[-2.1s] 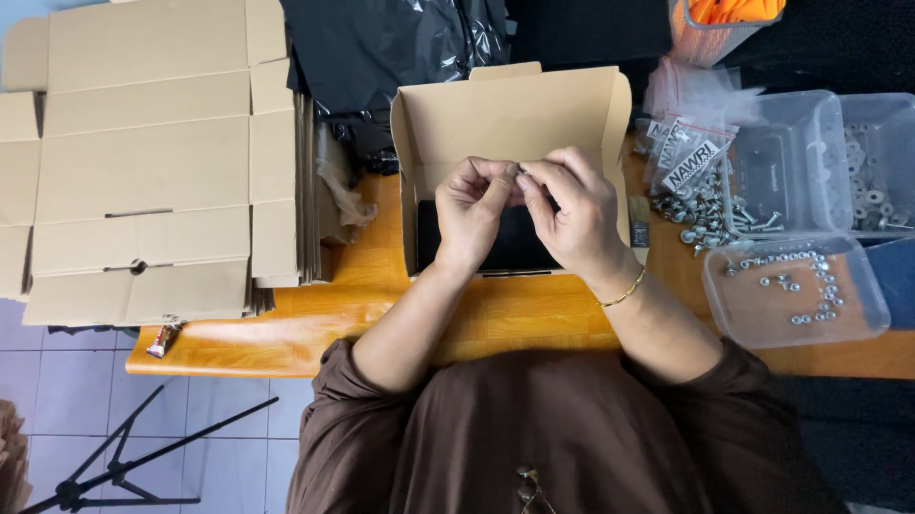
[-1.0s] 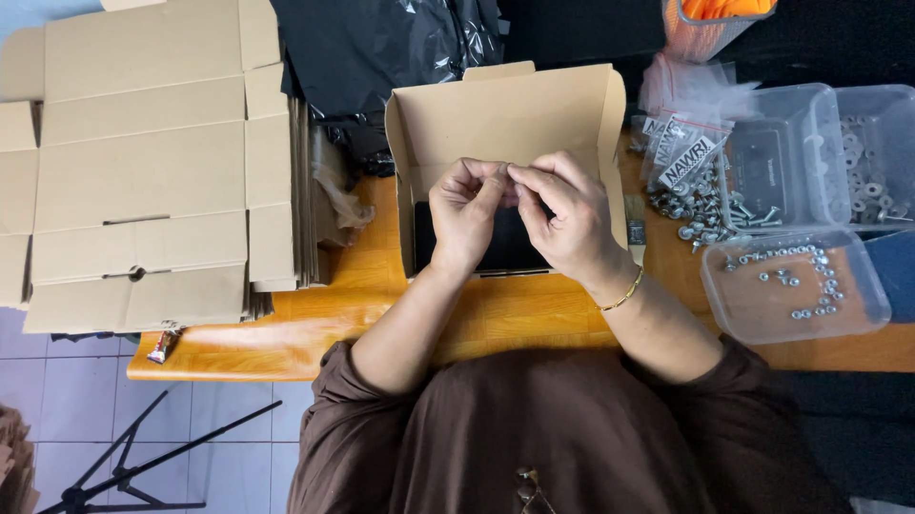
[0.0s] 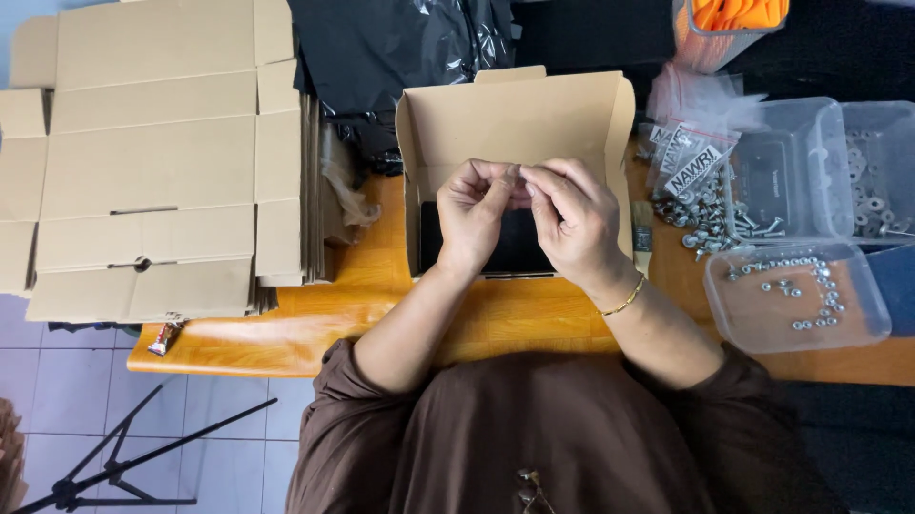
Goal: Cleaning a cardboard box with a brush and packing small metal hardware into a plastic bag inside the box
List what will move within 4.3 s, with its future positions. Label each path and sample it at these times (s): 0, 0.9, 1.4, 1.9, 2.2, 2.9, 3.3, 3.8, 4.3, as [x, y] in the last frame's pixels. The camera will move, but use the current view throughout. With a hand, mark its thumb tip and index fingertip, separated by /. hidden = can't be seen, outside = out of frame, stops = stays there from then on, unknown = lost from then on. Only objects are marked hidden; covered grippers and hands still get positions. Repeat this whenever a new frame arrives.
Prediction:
right hand: [533, 181]/[519, 168] [525, 179]/[538, 189] [534, 173]/[542, 178] [527, 191]/[535, 188] [528, 185]/[549, 198] [524, 187]/[541, 192] [528, 185]/[536, 184] stops

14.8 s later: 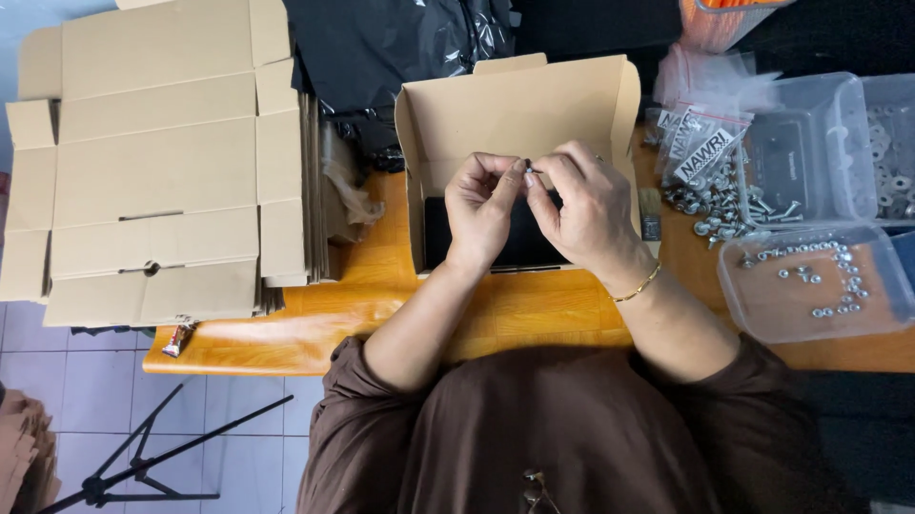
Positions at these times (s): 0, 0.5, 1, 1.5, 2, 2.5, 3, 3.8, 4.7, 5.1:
small metal bolt with nut: [528, 167] [528, 168] [526, 168] [529, 169] [530, 169] [523, 165] [524, 171] [508, 184] hidden hidden
left hand: [522, 164]/[520, 164] [520, 163]/[518, 165] [525, 162]/[523, 164] [528, 162]/[526, 164] [530, 163]/[528, 163] [523, 159]/[523, 161] [519, 164]/[518, 165] [514, 187]/[520, 181] [508, 238]/[512, 231] [510, 252]/[505, 224]
right hand: [529, 172]/[535, 171] [529, 174]/[535, 168] [525, 177]/[532, 168] [526, 177]/[533, 169] [526, 175]/[536, 167] [524, 175]/[538, 159] [545, 167]/[551, 168] [582, 149]/[589, 165] [566, 160]/[572, 168] [579, 183]/[583, 189]

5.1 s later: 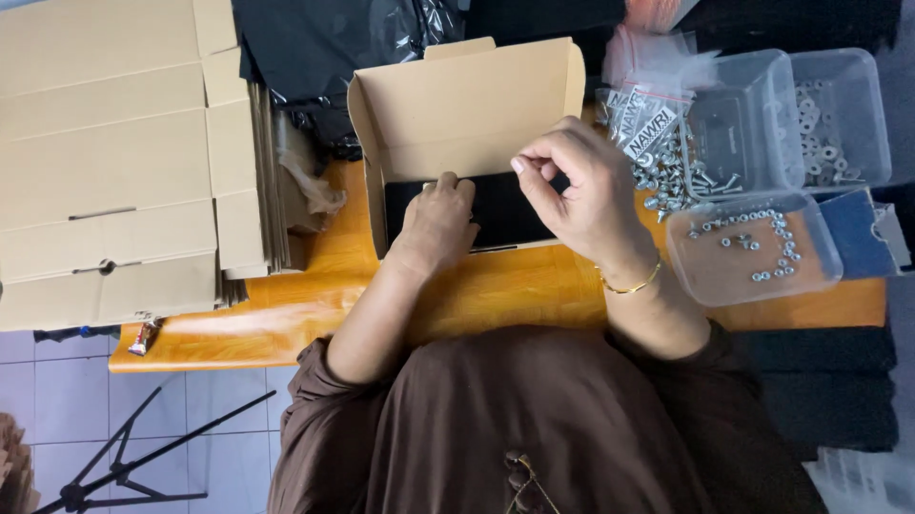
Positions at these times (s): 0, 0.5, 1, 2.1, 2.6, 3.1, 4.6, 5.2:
small metal bolt: hidden hidden [700, 150] [579, 216] [581, 218] [540, 197] [512, 171] [513, 174]
small metal nut: hidden hidden hidden [736, 130] [704, 151] hidden hidden hidden
left hand: [471, 230]/[464, 202] [499, 239]/[497, 201] [523, 251]/[523, 216] [584, 227]/[583, 216] [584, 226]/[582, 218] [547, 202]/[547, 190] [510, 175]/[512, 175] [511, 183]/[510, 181]
right hand: [518, 154]/[523, 159] [726, 177]/[724, 168] [693, 159]/[704, 146] [736, 141]/[730, 119] [706, 158]/[705, 149] [548, 206]/[545, 194] [514, 167]/[512, 188] [513, 174]/[511, 192]

